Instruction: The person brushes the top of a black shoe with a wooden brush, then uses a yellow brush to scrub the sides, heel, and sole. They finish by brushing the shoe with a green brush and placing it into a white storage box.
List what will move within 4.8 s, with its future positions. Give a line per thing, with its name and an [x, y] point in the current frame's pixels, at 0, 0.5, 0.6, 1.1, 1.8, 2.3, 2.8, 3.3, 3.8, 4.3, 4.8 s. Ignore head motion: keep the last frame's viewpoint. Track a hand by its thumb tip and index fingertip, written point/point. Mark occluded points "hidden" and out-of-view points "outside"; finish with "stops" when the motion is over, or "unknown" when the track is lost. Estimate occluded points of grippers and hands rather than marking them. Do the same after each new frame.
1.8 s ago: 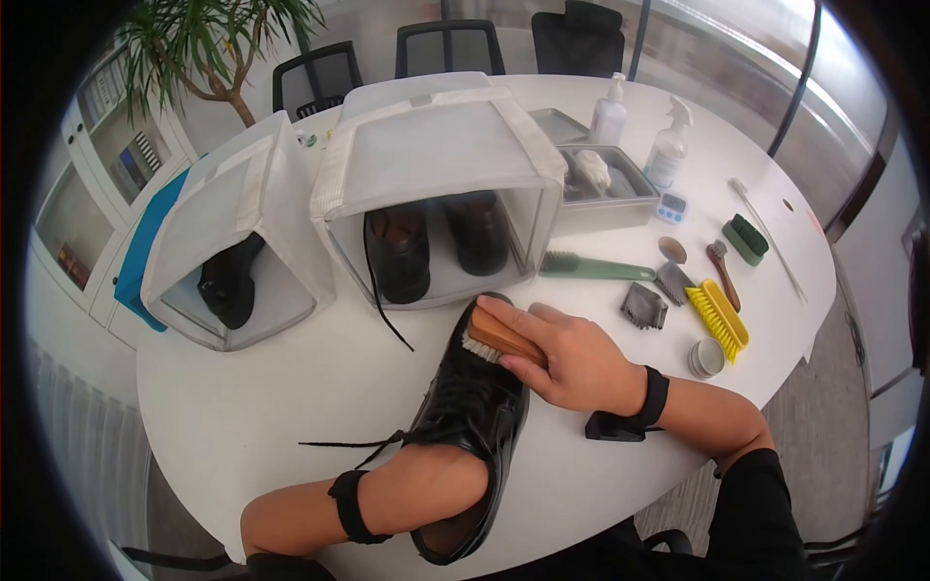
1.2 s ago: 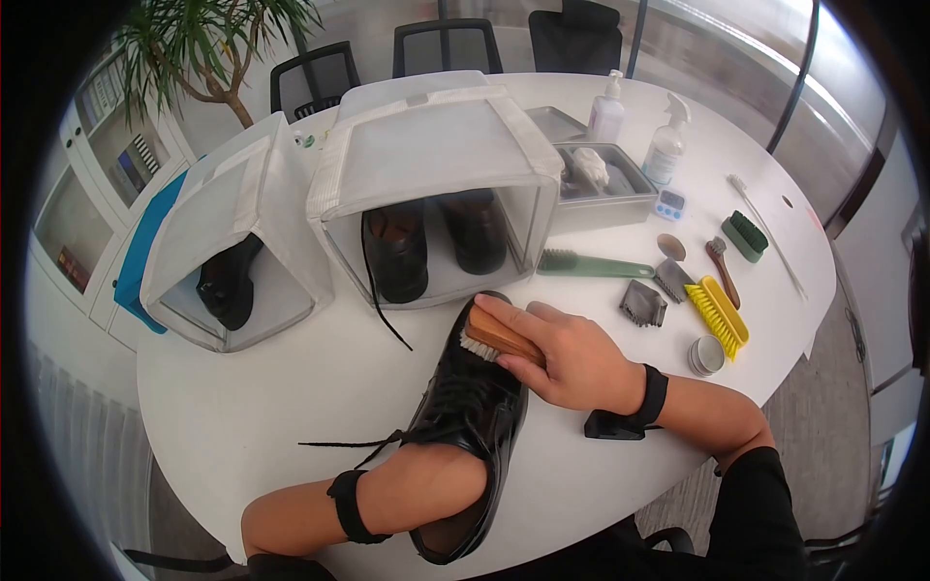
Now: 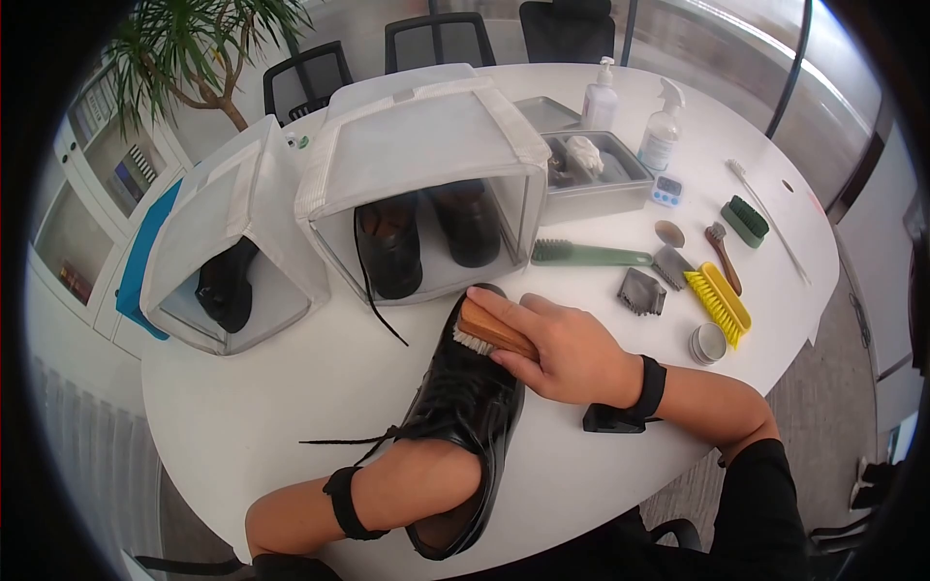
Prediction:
black leather lace-up shoe: [464, 407] [464, 406] [464, 406] [464, 406] [464, 406] [462, 412] [464, 408] [459, 360] [455, 359] [451, 371] [471, 364]
wooden shoe brush with pale bristles: [491, 330] [492, 331] [492, 331] [491, 331] [492, 321] [477, 350] [515, 266] [545, 235] [536, 241] [518, 325] [572, 217]
left hand: [454, 479]/[453, 474] [452, 479]/[455, 474] [450, 479]/[454, 475] [449, 480]/[455, 474] [453, 480]/[455, 477] [451, 484]/[454, 482] [462, 478]/[473, 459] [459, 437]/[462, 368] [469, 430]/[474, 379] [456, 434]/[475, 367] [455, 455]/[473, 383]
right hand: [506, 359]/[479, 289] [507, 359]/[479, 288] [506, 358]/[479, 288] [504, 358]/[479, 288] [506, 346]/[479, 283] [498, 356]/[468, 297] [520, 293]/[507, 235] [553, 252]/[539, 182] [547, 294]/[534, 198] [543, 356]/[513, 263] [579, 248]/[571, 163]

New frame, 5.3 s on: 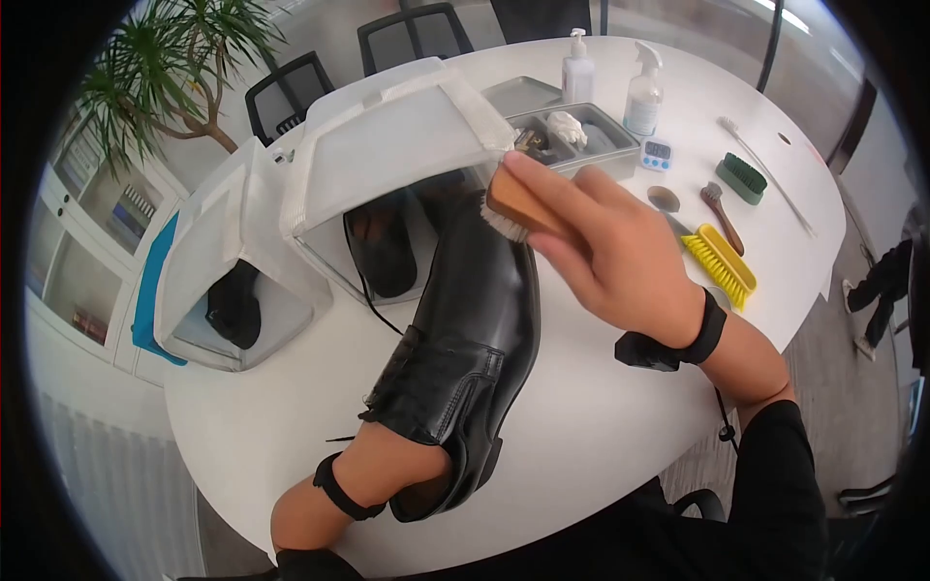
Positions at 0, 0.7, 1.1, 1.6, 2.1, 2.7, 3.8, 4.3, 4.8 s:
black leather lace-up shoe: [461, 349] [461, 348] [458, 349] [454, 356] [442, 373] [448, 373] [434, 361] [421, 341] [430, 364]
wooden shoe brush with pale bristles: [526, 209] [551, 189] [561, 176] [542, 198] [498, 318] [489, 303] [507, 247] [473, 438] [515, 240]
left hand: [457, 430]/[479, 364] [450, 454]/[464, 371] [445, 446]/[462, 369] [461, 425]/[482, 341] [478, 412]/[501, 328] [463, 430]/[475, 361] [470, 404]/[468, 342] [467, 399]/[462, 335] [470, 398]/[465, 334]
right hand: [541, 244]/[518, 161] [514, 291]/[550, 117] [527, 250]/[560, 105] [519, 272]/[551, 121] [517, 350]/[481, 245] [519, 327]/[482, 240] [522, 292]/[494, 203] [511, 457]/[445, 408] [528, 284]/[495, 202]

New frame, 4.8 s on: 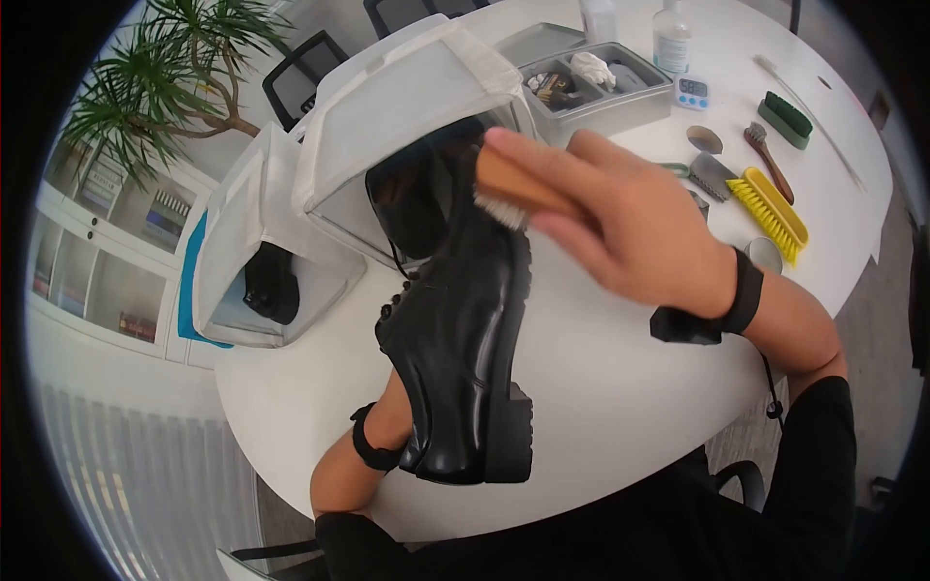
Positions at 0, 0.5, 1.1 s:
wooden shoe brush with pale bristles: [523, 190] [586, 198] [591, 249]
right hand: [546, 239]/[492, 151] [591, 213]/[574, 165] [590, 224]/[623, 229]

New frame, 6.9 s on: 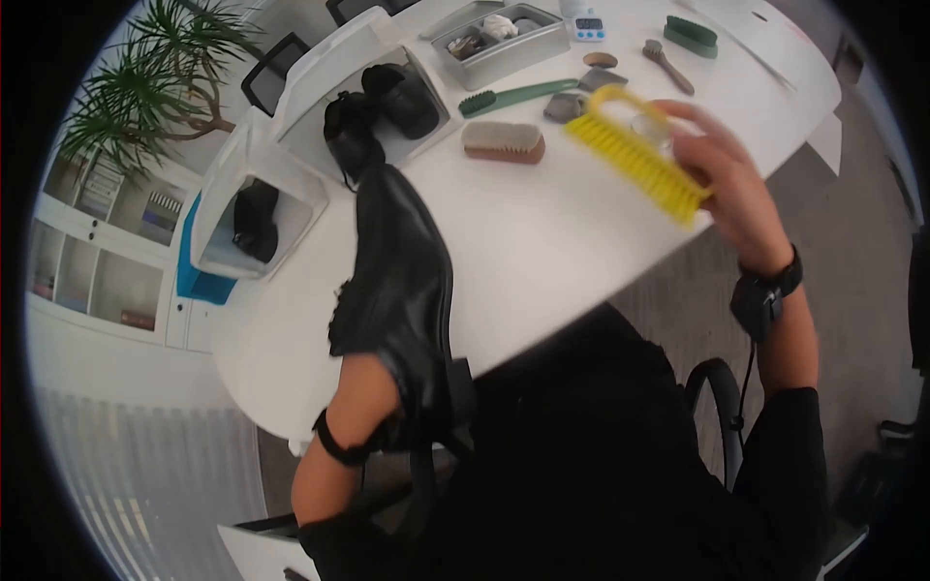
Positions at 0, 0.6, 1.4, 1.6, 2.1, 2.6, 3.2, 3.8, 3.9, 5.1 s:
black leather lace-up shoe: [401, 302] [415, 310] [413, 314] [414, 319] stops
yellow scrub brush: [639, 151] [485, 250] [473, 235] [485, 251] [505, 294] [476, 213] [480, 259] [458, 210] [453, 211] [480, 279]
left hand: [416, 332]/[405, 289] [426, 347]/[436, 322] [446, 349]/[449, 321] [434, 342]/[435, 311] [436, 347]/[441, 311] [424, 378]/[444, 352] [426, 385]/[437, 342] [433, 365]/[441, 327] [435, 365]/[443, 327] [441, 363]/[447, 324]
right hand: [673, 135]/[649, 113] [485, 281]/[498, 206] [490, 284]/[496, 197] [491, 292]/[503, 204] [508, 324]/[533, 237] [480, 252]/[503, 175] [486, 304]/[508, 215] [459, 225]/[482, 174] [456, 233]/[477, 174] [480, 302]/[512, 236]

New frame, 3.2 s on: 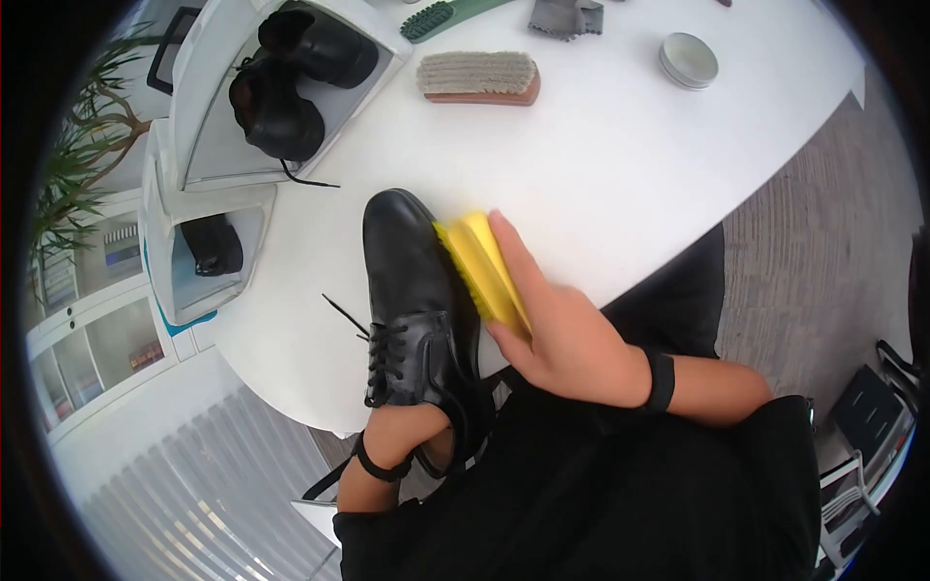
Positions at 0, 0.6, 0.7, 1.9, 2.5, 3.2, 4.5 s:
yellow scrub brush: [484, 276] [438, 204] [433, 209] [486, 288] [515, 401] [473, 270] [509, 398]
left hand: [451, 389]/[450, 341] [453, 369]/[451, 329] [454, 367]/[453, 326] [460, 365]/[456, 320] [440, 359]/[444, 333] stops
right hand: [500, 325]/[508, 209] [446, 232]/[458, 138] [444, 242]/[452, 143] [493, 318]/[515, 222] [521, 423]/[535, 336] [476, 291]/[503, 203] [516, 421]/[525, 334]

